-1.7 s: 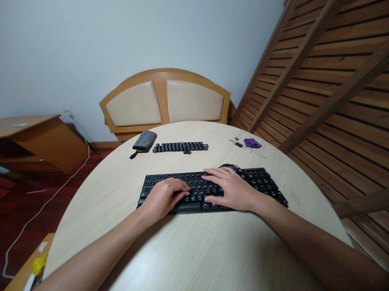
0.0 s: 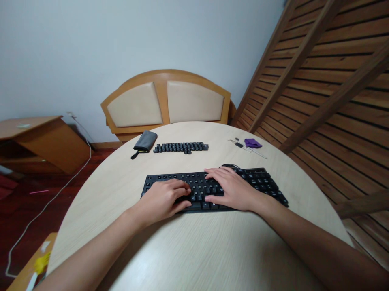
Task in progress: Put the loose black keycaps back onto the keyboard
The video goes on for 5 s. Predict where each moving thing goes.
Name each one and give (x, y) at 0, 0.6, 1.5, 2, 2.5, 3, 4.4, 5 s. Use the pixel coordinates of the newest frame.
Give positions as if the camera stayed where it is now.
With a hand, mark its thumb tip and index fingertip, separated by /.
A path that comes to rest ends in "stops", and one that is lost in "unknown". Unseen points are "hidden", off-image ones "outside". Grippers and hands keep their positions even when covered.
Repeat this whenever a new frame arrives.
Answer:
black keycap: (186, 153) (186, 153) (186, 153) (183, 155) (195, 180) (196, 186) (198, 191) (198, 191)
left hand: (190, 203)/(191, 197) (191, 209)/(190, 200) (183, 157)/(185, 150) (182, 158)/(184, 156) (193, 183)/(192, 180) (194, 189)/(195, 185) (194, 193)/(199, 194) (194, 193)/(196, 192)
right hand: (206, 199)/(205, 181) (206, 199)/(205, 180) (205, 199)/(206, 181) (205, 199)/(205, 181) (206, 200)/(205, 181) (208, 202)/(203, 181) (220, 197)/(204, 187) (217, 198)/(203, 188)

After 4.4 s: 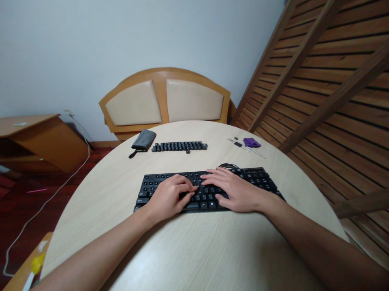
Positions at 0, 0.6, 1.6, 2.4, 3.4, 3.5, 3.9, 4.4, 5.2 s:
black keycap: (188, 151) (188, 151) (188, 151) (188, 151) (187, 151) (187, 152) (192, 159) (198, 185) (199, 189)
left hand: (192, 193)/(197, 193) (192, 193)/(194, 192) (192, 193)/(194, 191) (192, 192)/(195, 190) (192, 192)/(193, 184) stops
right hand: (218, 196)/(202, 187) (215, 197)/(201, 188) (207, 210)/(194, 193) (208, 211)/(194, 192) (190, 155)/(188, 149) (190, 155)/(188, 151) (194, 160)/(193, 159) (202, 189)/(200, 188) (203, 191)/(200, 190)

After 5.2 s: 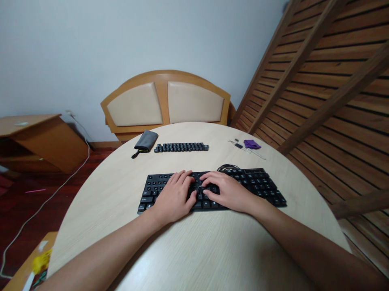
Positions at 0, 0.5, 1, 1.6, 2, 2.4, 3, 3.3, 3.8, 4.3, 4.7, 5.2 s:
black keycap: (206, 149) (206, 149) (206, 149) (206, 149) (206, 149) (206, 149) (206, 149) (206, 149) (206, 149) (212, 155) (223, 173) (224, 178)
right hand: (205, 191)/(203, 189) (204, 191)/(202, 190) (206, 193)/(202, 188) (203, 192)/(201, 190) (203, 192)/(201, 190) (203, 192)/(201, 190) (207, 182)/(205, 179) (210, 166)/(210, 158) (208, 154)/(206, 145) (213, 158)/(212, 156) (225, 175)/(219, 173) (227, 182)/(221, 178)

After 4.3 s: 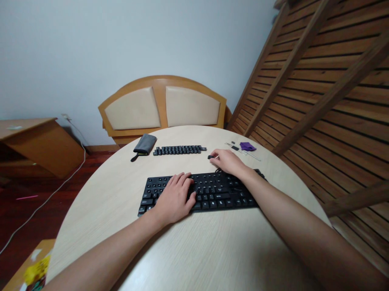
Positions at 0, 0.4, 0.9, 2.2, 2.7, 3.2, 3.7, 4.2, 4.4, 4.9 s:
black keycap: (210, 157) (220, 174) (222, 179) (222, 182) (221, 183) (221, 183) (221, 183) (221, 183) (220, 184) hidden
right hand: (211, 160)/(210, 158) (222, 176)/(217, 174) (224, 183)/(219, 179) (223, 186)/(219, 183) (224, 186)/(216, 185) (223, 186)/(220, 184) (222, 186)/(220, 185) (223, 185)/(219, 184) (222, 185)/(219, 186) (207, 210)/(198, 179)

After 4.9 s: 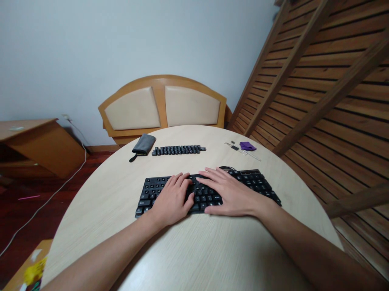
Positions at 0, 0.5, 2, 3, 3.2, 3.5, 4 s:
black keyboard: (207, 192) (219, 189) (231, 186) stops
black keycap: (154, 154) (154, 154) (168, 176) (170, 184) stops
left hand: (192, 193)/(192, 185) (172, 169)/(172, 164) (168, 178)/(169, 180) (168, 185)/(169, 186) (168, 185)/(171, 186) stops
right hand: (206, 211)/(196, 180) (218, 211)/(206, 178) (215, 182)/(211, 175) (201, 203)/(197, 179) (206, 207)/(197, 179) stops

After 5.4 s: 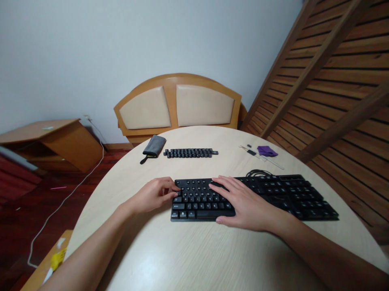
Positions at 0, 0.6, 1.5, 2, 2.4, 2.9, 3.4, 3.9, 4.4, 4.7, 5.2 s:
black keycap: (170, 155) (170, 155) (168, 159) (173, 168) (182, 177) (186, 190) (187, 191) (184, 190) stops
left hand: (177, 194)/(181, 194) (168, 167)/(167, 158) (166, 162)/(167, 162) (171, 170)/(171, 169) (183, 175)/(186, 178) (187, 189)/(190, 194) (187, 189)/(192, 194) (183, 194)/(190, 192) (181, 194)/(185, 191) stops

